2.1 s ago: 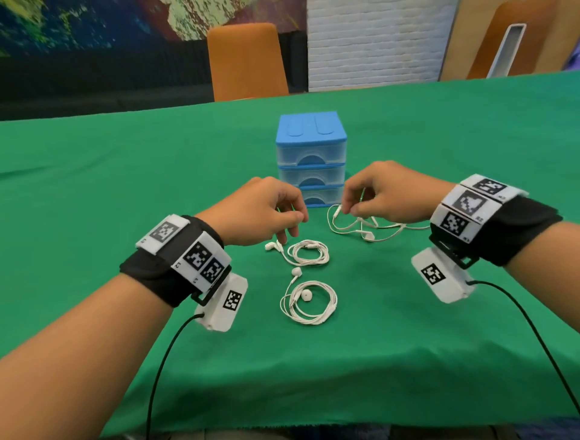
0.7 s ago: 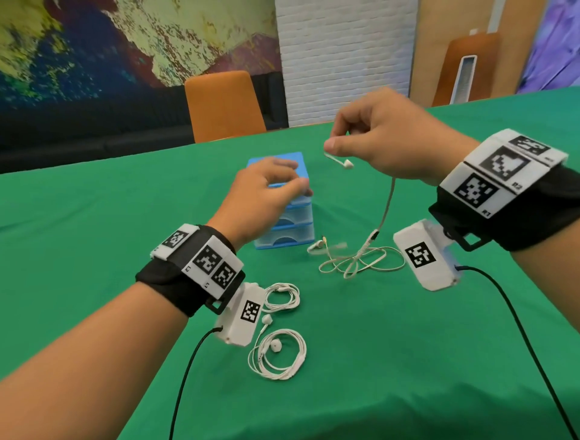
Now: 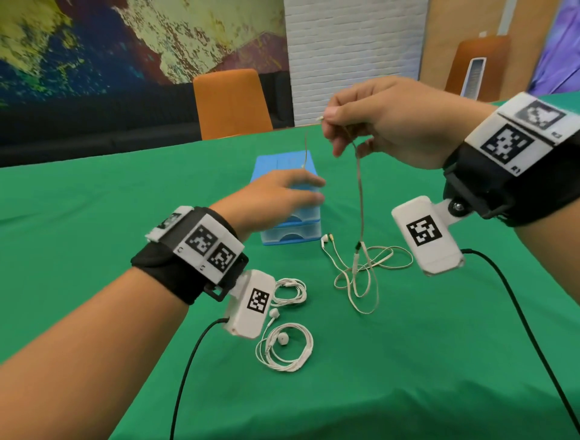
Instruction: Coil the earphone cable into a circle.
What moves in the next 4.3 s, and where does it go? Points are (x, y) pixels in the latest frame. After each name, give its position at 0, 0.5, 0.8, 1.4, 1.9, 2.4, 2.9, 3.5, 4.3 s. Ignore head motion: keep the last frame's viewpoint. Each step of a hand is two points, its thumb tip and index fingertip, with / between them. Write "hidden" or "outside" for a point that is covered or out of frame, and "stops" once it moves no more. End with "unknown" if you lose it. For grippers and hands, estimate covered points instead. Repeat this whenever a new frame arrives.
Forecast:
off-white wired earphones: (360, 245) (328, 243) (330, 229) (341, 164) (382, 166) (315, 249) (384, 221) (393, 218) (363, 260)
left hand: (321, 191)/(326, 182) (320, 217)/(344, 231) (314, 193)/(323, 191) (327, 133)/(328, 112) (312, 104)/(313, 133) (307, 146)/(310, 167) (276, 168)/(268, 200) (223, 152)/(255, 136) (263, 164)/(274, 177)
right hand: (326, 118)/(332, 140) (335, 96)/(338, 112) (343, 201)/(342, 214) (333, 144)/(322, 110) (357, 60)/(366, 85) (312, 173)/(309, 168) (335, 139)/(332, 162) (312, 152)/(311, 169) (265, 202)/(290, 213)

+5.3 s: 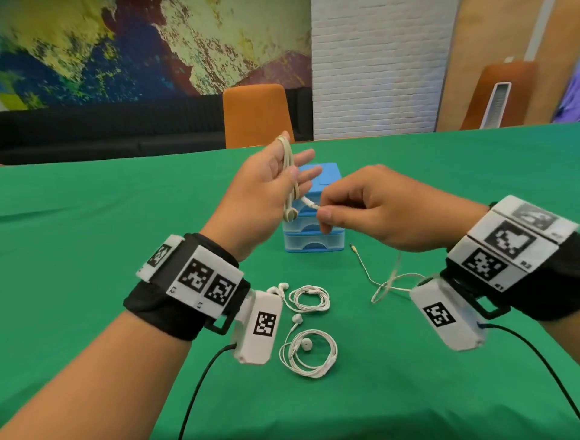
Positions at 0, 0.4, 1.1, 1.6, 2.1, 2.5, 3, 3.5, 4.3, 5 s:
off-white wired earphones: (295, 186) (327, 200) (306, 189) (326, 207) (318, 186) (322, 184) (311, 166) (297, 173) (292, 187) (313, 210)
left hand: (293, 169)/(288, 133) (331, 188)/(355, 209) (314, 179)/(309, 138) (326, 177)/(354, 197) (319, 197)/(333, 170) (325, 162)/(354, 159) (314, 181)/(323, 136) (309, 158)/(332, 156) (287, 161)/(303, 178) (300, 189)/(305, 187)
right hand: (320, 212)/(331, 231) (344, 163)/(366, 177) (332, 217)/(340, 235) (350, 172)/(379, 191) (328, 213)/(348, 234) (356, 159)/(366, 183) (325, 208)/(331, 226) (343, 169)/(352, 191) (319, 200)/(298, 177) (321, 199)/(335, 210)

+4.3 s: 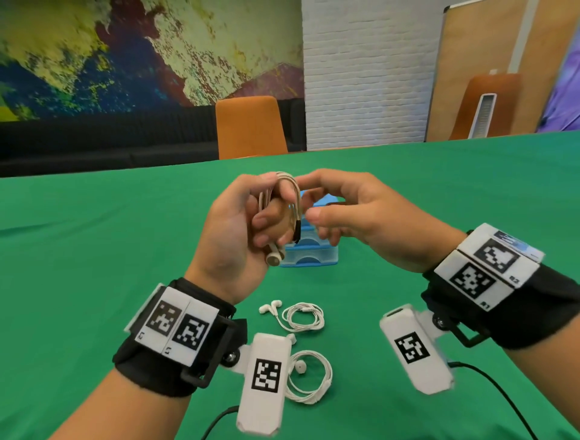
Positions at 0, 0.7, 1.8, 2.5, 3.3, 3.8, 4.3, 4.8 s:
off-white wired earphones: (283, 207) (305, 228) (318, 237) (302, 216) (304, 226) (308, 244) (299, 242) (307, 241)
left hand: (277, 181)/(293, 199) (291, 207)/(297, 205) (313, 217)/(306, 217) (285, 195)/(284, 199) (286, 215)/(282, 213) (311, 221)/(305, 244) (306, 217)/(301, 241) (304, 227)/(297, 232)
right hand: (310, 219)/(289, 196) (313, 217)/(328, 228) (318, 229)/(318, 227) (328, 218)/(323, 225) (320, 218)/(322, 228) (326, 236)/(322, 234) (313, 223)/(310, 217) (323, 229)/(321, 209)

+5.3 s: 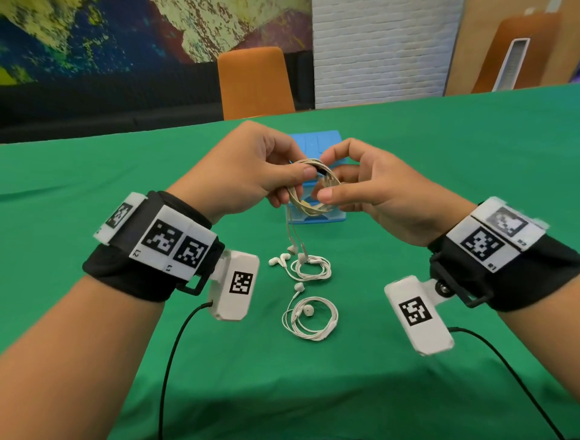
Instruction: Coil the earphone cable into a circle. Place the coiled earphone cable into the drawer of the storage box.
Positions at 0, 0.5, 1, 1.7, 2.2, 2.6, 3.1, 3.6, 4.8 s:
off-white wired earphones: (313, 189) (322, 189) (327, 167) (357, 194) (371, 225) (360, 276) (371, 284) stops
translucent plastic drawer: (319, 171) (319, 171) (319, 171) (319, 171) (319, 171) (319, 171) (319, 171) (319, 171) (310, 187)
left hand: (315, 171)/(309, 178) (326, 174)/(317, 160) (316, 179)/(319, 173) (341, 204)/(347, 196) (347, 200)/(362, 227) (351, 255)/(352, 261) (351, 262)/(356, 264) (321, 193)/(324, 198) (300, 177)/(291, 189)
right hand: (317, 196)/(321, 165) (324, 184)/(318, 166) (337, 164)/(339, 158) (369, 196)/(377, 192) (384, 227)/(390, 220) (378, 274)/(370, 268) (404, 267)/(374, 272) (369, 182)/(346, 167) (353, 163)/(328, 150)

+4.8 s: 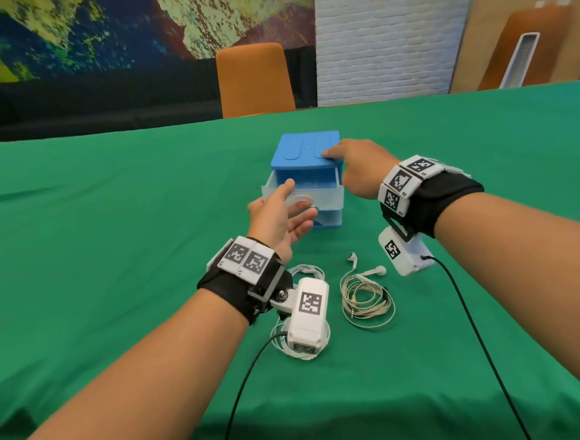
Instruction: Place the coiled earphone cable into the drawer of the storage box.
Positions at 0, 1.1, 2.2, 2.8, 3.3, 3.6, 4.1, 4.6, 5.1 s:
off-white wired earphones: (366, 297) (358, 297) (355, 243) (323, 107) (346, 109) (361, 133) (349, 184) (354, 179) (358, 174)
translucent plastic drawer: (304, 192) (303, 201) (300, 205) (307, 195) stops
left hand: (294, 182)/(285, 194) (286, 199)/(276, 178) (279, 200)/(279, 178) (321, 195)/(319, 186) (353, 212)/(346, 186) (359, 202)/(361, 230) (364, 183)/(339, 204) (321, 160)/(314, 161) (297, 142)/(296, 151)
right hand: (351, 167)/(325, 152) (378, 317)/(384, 305) (366, 246)/(374, 248) (327, 100)/(323, 102) (349, 103)/(348, 103) (364, 128)/(362, 131) (352, 181)/(352, 181) (366, 160)/(359, 167) (369, 155)/(365, 164)

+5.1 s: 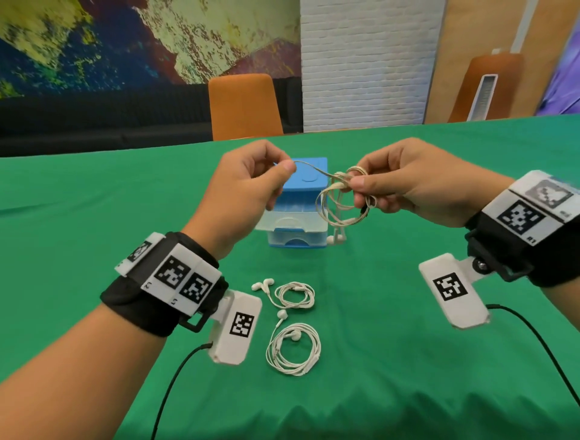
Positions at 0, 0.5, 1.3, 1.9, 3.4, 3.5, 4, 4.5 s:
off-white wired earphones: (343, 198) (340, 190) (343, 208) (318, 189) (296, 202) (296, 206) (296, 205) (297, 198)
left hand: (288, 169)/(288, 177) (286, 227)/(280, 233) (340, 203)/(329, 201) (291, 222)/(308, 214) (274, 199)/(291, 198) (270, 202)/(291, 205) (283, 206)/(281, 221) (282, 213)/(285, 200)
right hand: (351, 182)/(348, 189) (356, 167)/(353, 171) (336, 183)/(335, 193) (334, 167)/(333, 172) (297, 210)/(293, 210) (302, 212)/(294, 212) (301, 204)/(306, 206) (310, 200)/(313, 208)

